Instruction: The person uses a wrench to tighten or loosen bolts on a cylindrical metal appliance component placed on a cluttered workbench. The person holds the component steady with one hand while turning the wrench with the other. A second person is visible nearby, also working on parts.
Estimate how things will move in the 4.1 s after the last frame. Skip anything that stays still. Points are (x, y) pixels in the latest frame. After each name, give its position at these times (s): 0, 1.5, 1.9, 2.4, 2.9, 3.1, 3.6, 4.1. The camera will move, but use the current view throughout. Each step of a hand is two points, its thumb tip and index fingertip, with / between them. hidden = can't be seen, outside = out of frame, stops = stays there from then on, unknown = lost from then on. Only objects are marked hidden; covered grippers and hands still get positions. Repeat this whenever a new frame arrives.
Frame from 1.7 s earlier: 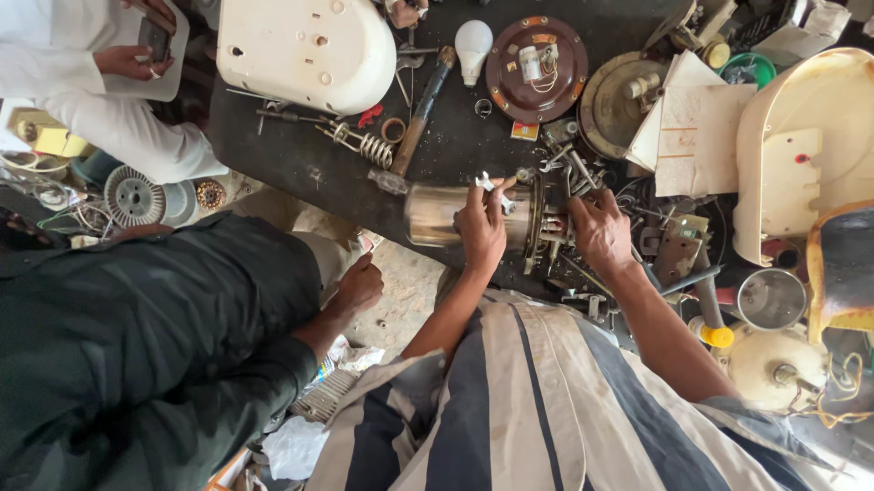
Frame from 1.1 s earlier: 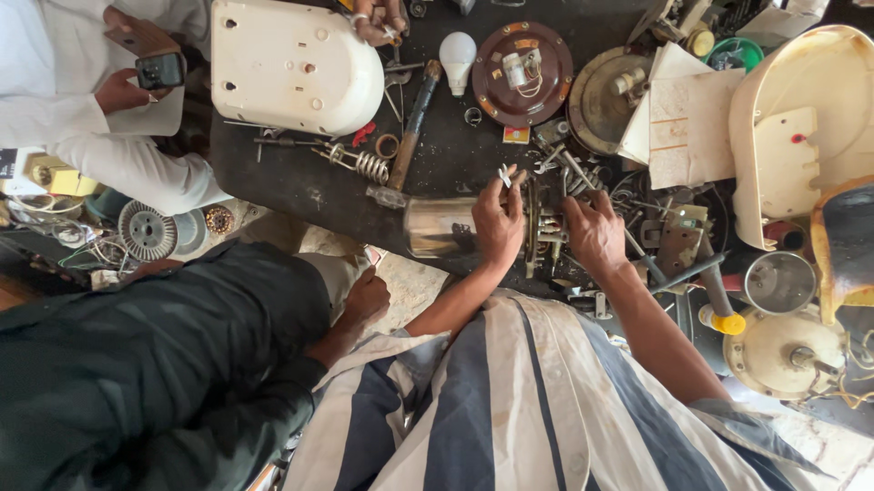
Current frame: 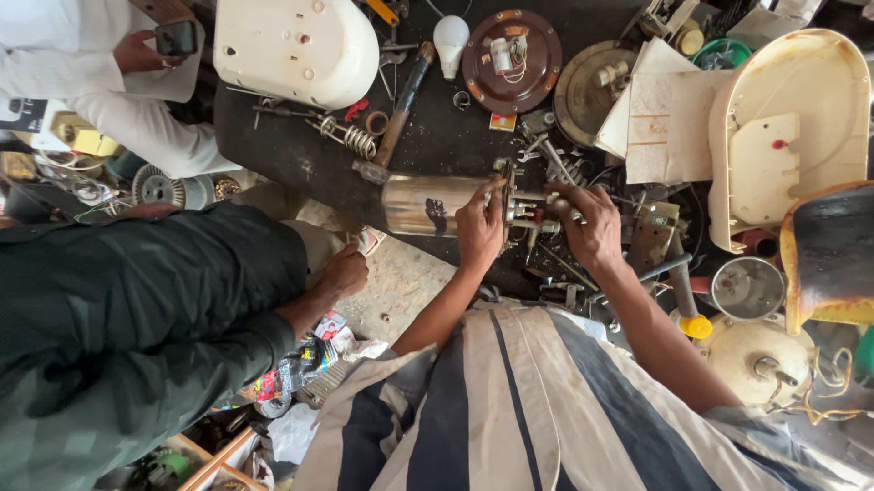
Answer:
L-shaped socket wrench: (563, 207) (531, 246) (540, 170) (565, 225) (554, 229) (537, 238) (563, 152) (538, 243)
left hand: (497, 193)/(501, 181) (494, 194)/(514, 181) (492, 203)/(514, 186) (496, 197)/(519, 178) (520, 195)/(523, 194) (513, 198)/(512, 173) stops
right hand: (560, 202)/(553, 189) (527, 248)/(527, 239) (533, 179)/(534, 183) (551, 212)/(556, 201) (534, 219)/(539, 215) (534, 237)/(539, 229) (566, 142)/(558, 157) (532, 244)/(532, 230)

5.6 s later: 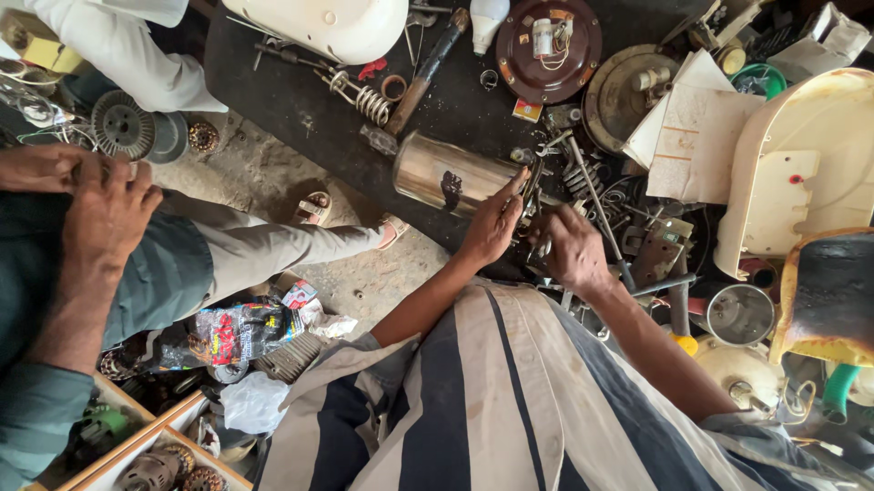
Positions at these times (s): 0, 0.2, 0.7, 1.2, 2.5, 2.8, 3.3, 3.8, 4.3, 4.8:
L-shaped socket wrench: (541, 243) (537, 240) (576, 154) (551, 221) (532, 243) (551, 227) (585, 159) (531, 242) (532, 237) (558, 148)
right hand: (533, 235)/(536, 225) (539, 229)/(543, 218) (584, 149)/(567, 167) (545, 206)/(550, 205) (526, 245)/(537, 229) (541, 205)/(552, 199) (589, 154)/(574, 171) (531, 248)/(535, 230) (531, 236)/(540, 220) (562, 128)/(553, 154)

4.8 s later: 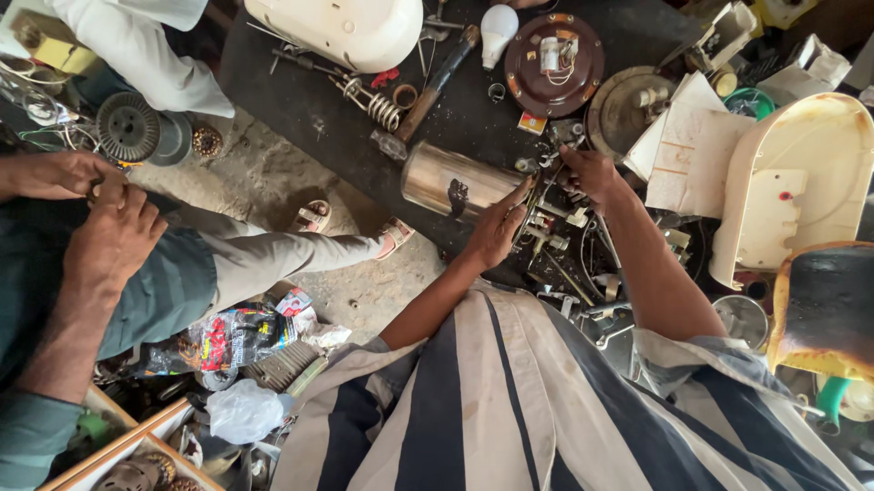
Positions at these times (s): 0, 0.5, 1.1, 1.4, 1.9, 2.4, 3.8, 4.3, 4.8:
L-shaped socket wrench: (557, 164) (543, 253) (540, 250) (540, 243) (574, 169) (575, 157) (556, 236) (571, 187) (567, 182)
left hand: (521, 207)/(527, 179) (523, 208)/(528, 180) (524, 205)/(530, 175) (525, 202)/(531, 174) (523, 206)/(529, 179) (522, 204)/(526, 175) (529, 190)/(535, 173) (516, 203)/(525, 178) (519, 206)/(524, 182)
right hand: (561, 145)/(552, 170) (538, 250)/(543, 241) (533, 249)/(541, 239) (535, 242)/(544, 227) (561, 170)/(557, 178) (579, 145)/(565, 166) (547, 233)/(543, 217) (556, 183)/(553, 181) (557, 178)/(569, 163)

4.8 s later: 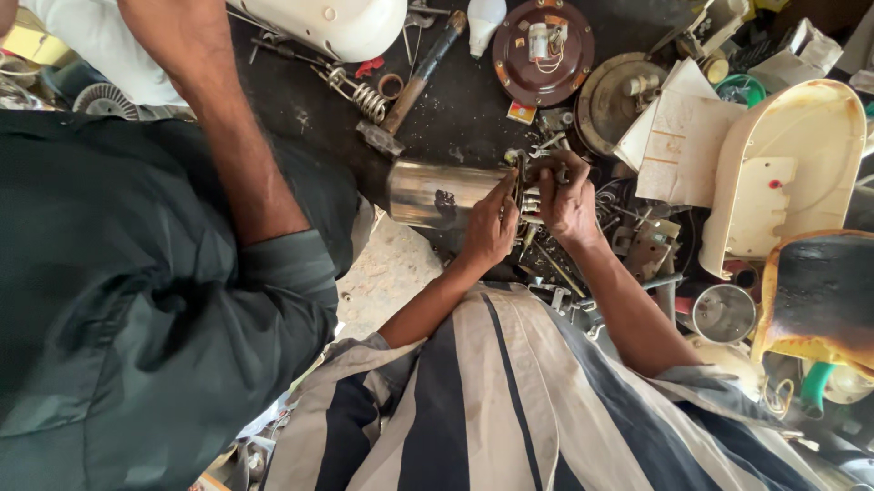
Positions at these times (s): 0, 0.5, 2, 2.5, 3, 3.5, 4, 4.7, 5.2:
steel cylindrical tank with flange: (453, 196) (453, 211) (460, 210) (459, 215) (464, 221) (469, 227) (465, 228) (460, 223) (459, 221)
L-shaped socket wrench: (557, 172) (551, 128) (528, 115) (521, 120) (529, 134) (520, 141) (527, 129) (575, 168) (564, 193)
small silver spanner: hidden hidden (490, 135) (489, 150) (488, 171) (494, 175) (492, 179) (489, 169) (487, 163)
left hand: (510, 196)/(514, 172) (508, 196)/(508, 168) (495, 128)/(498, 145) (499, 144)/(498, 144) (500, 167)/(490, 147) (504, 176)/(492, 154) (504, 179)/(491, 155) (502, 171)/(489, 144) (502, 165)/(495, 155)
right hand: (547, 168)/(559, 153) (540, 137)/(565, 103) (518, 128)/(546, 94) (515, 130)/(529, 96) (522, 140)/(530, 114) (518, 137)/(536, 98) (523, 138)/(535, 100) (563, 156)/(576, 140) (550, 191)/(560, 184)

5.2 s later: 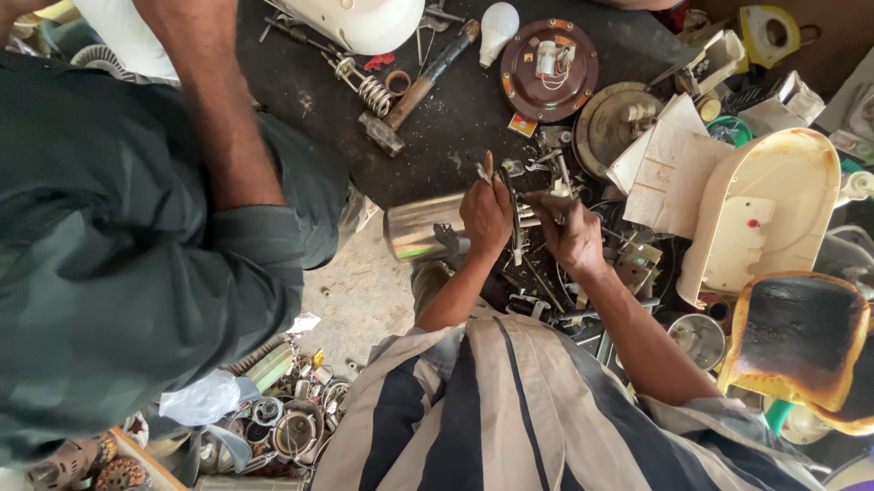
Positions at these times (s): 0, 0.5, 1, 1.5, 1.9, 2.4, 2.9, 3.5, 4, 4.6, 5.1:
L-shaped socket wrench: (554, 210) (552, 236) (554, 215) (557, 220) (558, 222) (556, 216) (547, 161) (537, 159) (551, 146) (556, 223) (567, 228)
left hand: (498, 177)/(492, 167) (498, 176)/(488, 149) (499, 177)/(488, 157) (502, 177)/(499, 186) (502, 180)/(498, 175) (504, 183)/(495, 160) (508, 182)/(500, 175) (504, 176)/(497, 156) (502, 177)/(494, 161) (501, 176)/(496, 169) (502, 179)/(494, 161)
right hand: (542, 207)/(552, 200) (540, 230)/(546, 226) (546, 213)/(549, 206) (541, 208)/(546, 200) (542, 214)/(542, 203) (549, 209)/(538, 203) (540, 167)/(542, 168) (534, 136)/(531, 136) (533, 139)/(541, 135) (544, 221)/(539, 204) (554, 218)/(551, 213)

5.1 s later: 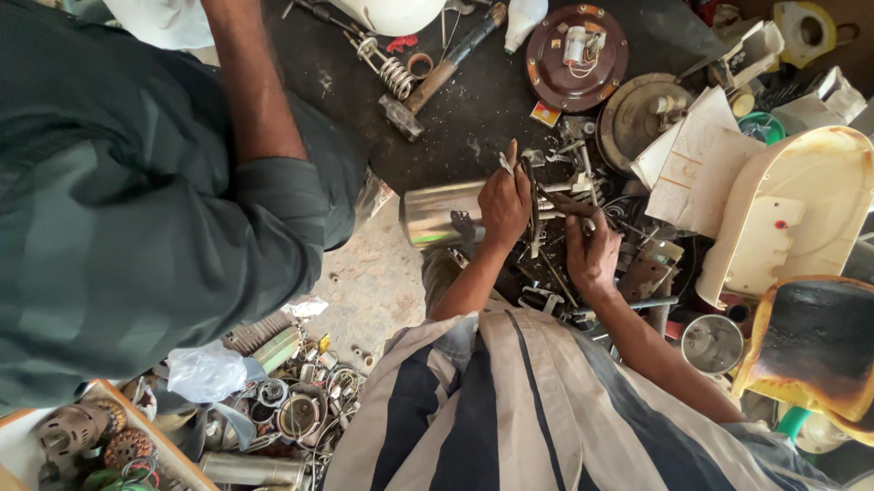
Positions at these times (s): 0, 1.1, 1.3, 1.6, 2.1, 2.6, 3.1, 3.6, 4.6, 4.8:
steel cylindrical tank with flange: (466, 214) (459, 218) (458, 222) (458, 224) (461, 220) (459, 227) (460, 222) (460, 219) (461, 159) (458, 162)
L-shaped socket wrench: (584, 222) (565, 214) (565, 218) (568, 204) (563, 177) (594, 202) (556, 203) (544, 195) (570, 225) (590, 251)
small silver spanner: (505, 164) (496, 167) (495, 172) (498, 176) (500, 178) (493, 201) (475, 173) (470, 152) (496, 160) (489, 177)
left hand: (519, 170)/(511, 152) (509, 175)/(506, 157) (509, 177)/(506, 182) (511, 184)/(505, 184) (512, 183)/(507, 155) (509, 208)/(509, 180) (495, 161)/(499, 153) (493, 147)/(487, 163) (516, 160)/(504, 177) (507, 174)/(507, 177)
right hand: (571, 212)/(568, 206) (554, 217)/(542, 195) (554, 223)/(542, 200) (553, 220)/(537, 202) (546, 189)/(542, 182) (587, 189)/(578, 203) (547, 220)/(559, 193) (549, 194)/(558, 184) (560, 227)/(571, 214) (581, 243)/(586, 230)

